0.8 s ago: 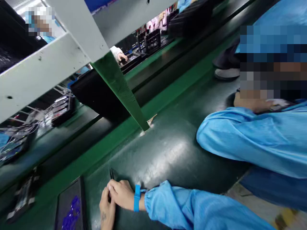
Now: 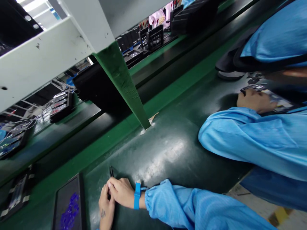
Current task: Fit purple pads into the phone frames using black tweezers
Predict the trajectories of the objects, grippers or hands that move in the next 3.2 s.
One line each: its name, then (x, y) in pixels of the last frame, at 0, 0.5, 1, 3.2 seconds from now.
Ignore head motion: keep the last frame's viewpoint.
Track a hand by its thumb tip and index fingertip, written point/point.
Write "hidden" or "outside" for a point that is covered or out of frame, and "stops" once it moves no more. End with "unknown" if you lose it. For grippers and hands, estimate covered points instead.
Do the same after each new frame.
left hand: (113, 188)/(110, 183) (111, 183)/(115, 179) (112, 184)/(114, 188) (79, 226)/(85, 217)
right hand: (109, 183)/(108, 187) (107, 179)/(106, 184) (107, 179)/(108, 183) (102, 190)/(102, 185)

